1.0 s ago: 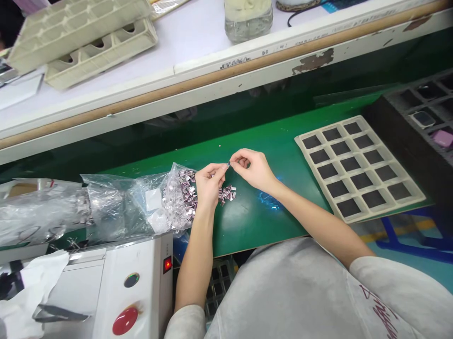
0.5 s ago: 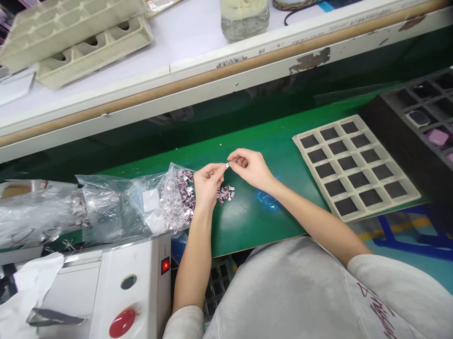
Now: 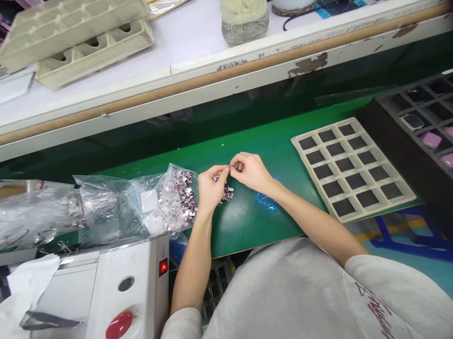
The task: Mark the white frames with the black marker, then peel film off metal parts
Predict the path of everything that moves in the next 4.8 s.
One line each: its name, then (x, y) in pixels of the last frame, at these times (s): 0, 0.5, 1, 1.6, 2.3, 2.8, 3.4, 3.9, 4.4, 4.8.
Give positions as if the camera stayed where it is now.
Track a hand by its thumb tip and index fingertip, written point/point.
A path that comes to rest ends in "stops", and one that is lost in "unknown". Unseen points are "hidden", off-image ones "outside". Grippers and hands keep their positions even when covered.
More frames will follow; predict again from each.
small silver metal part: (229, 168) (229, 167) (225, 168) (219, 174) (220, 175) (219, 173) (218, 173) (217, 173) (217, 169) (217, 169)
left hand: (229, 168)/(231, 169) (228, 168)/(231, 169) (223, 169)/(225, 170) (218, 174)/(218, 175) (220, 178)/(220, 175) (220, 176)/(219, 175) (218, 176)/(218, 174) (217, 176)/(217, 173) (217, 171)/(217, 169) (217, 171)/(218, 168)
right hand: (233, 169)/(232, 170) (232, 170)/(232, 172) (229, 167)/(228, 169) (225, 180)/(213, 179) (224, 184)/(212, 181) (224, 184)/(216, 179) (224, 183)/(211, 179) (224, 183)/(210, 176) (222, 176)/(215, 172) (225, 176)/(214, 173)

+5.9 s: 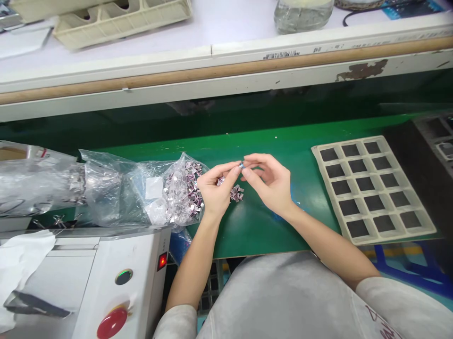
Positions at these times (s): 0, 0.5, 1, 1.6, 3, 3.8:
small silver metal part: (241, 165) (244, 168) (243, 175) (243, 174) (240, 170) (243, 174)
left hand: (240, 168)/(239, 163) (244, 170)/(244, 166) (240, 176)/(244, 178) (240, 176)/(244, 178) (237, 170)/(239, 173) (240, 173)/(243, 177)
right hand: (243, 172)/(243, 161) (245, 169)/(248, 169) (247, 176)/(247, 178) (247, 175)/(247, 180) (263, 170)/(253, 175) (245, 176)/(245, 180)

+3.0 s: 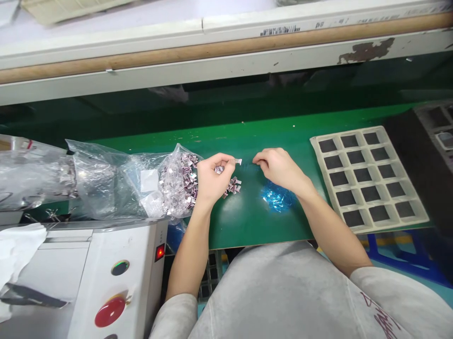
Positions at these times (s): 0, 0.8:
right hand: (261, 162)/(251, 166) (243, 167)/(242, 172)

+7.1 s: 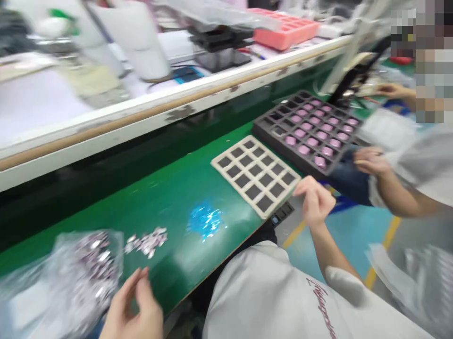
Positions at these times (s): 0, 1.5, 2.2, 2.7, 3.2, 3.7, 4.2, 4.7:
right hand: (309, 187)/(299, 194) (219, 217)/(231, 223) (220, 216)/(231, 223) (219, 213)/(227, 220) (192, 206)/(183, 208) (189, 205)/(195, 204) (151, 288)/(134, 300) outside

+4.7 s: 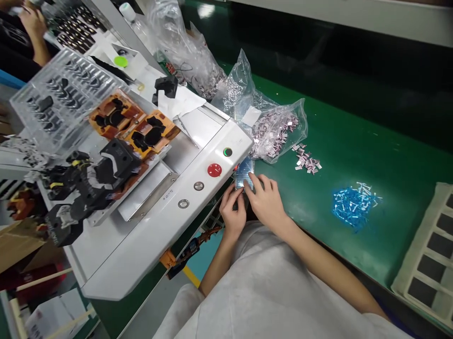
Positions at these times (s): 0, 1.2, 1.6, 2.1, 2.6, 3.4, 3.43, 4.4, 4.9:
long translucent blue film strip: hidden outside outside (413, 142) (441, 139) stops
small silver metal part: hidden hidden hidden hidden hidden (317, 172) (315, 171) (387, 161) (382, 163)
left hand: (240, 195)/(243, 189) (279, 197)/(273, 191) (339, 139)/(332, 139) (316, 129)/(324, 116) (329, 173)/(333, 169) (318, 170)/(319, 174) (318, 170)/(318, 173) (398, 165)/(375, 159) (388, 167)/(368, 162)
right hand: (249, 193)/(244, 183) outside (442, 175)/(437, 164) (400, 162)/(400, 159) (405, 165)/(399, 161) (412, 164)/(398, 161) (412, 164)/(398, 161) (415, 160)/(404, 161) (392, 160)/(383, 163)

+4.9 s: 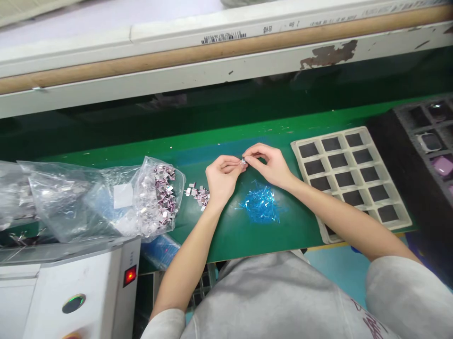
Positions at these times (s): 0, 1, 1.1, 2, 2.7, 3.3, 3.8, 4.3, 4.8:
small silver metal part: (243, 161) (244, 166) (242, 170) (236, 170) (236, 170) hidden hidden hidden hidden
small silver metal part: hidden hidden hidden hidden (231, 173) (242, 168) stops
left hand: (249, 161)/(239, 162) (246, 168)/(240, 164) (228, 172)/(229, 166) (213, 182)/(218, 188) (231, 174)/(233, 174) (245, 173)/(240, 169) (247, 169)/(241, 167) (246, 168)/(240, 166) (250, 168)/(242, 168)
right hand: (243, 158)/(244, 160) (245, 165)/(239, 158) (243, 168)/(241, 163) (271, 139)/(267, 138) (267, 142)/(261, 137) (268, 139)/(264, 139) (269, 138)/(265, 142) (244, 162)/(245, 163) (244, 165)/(245, 167)

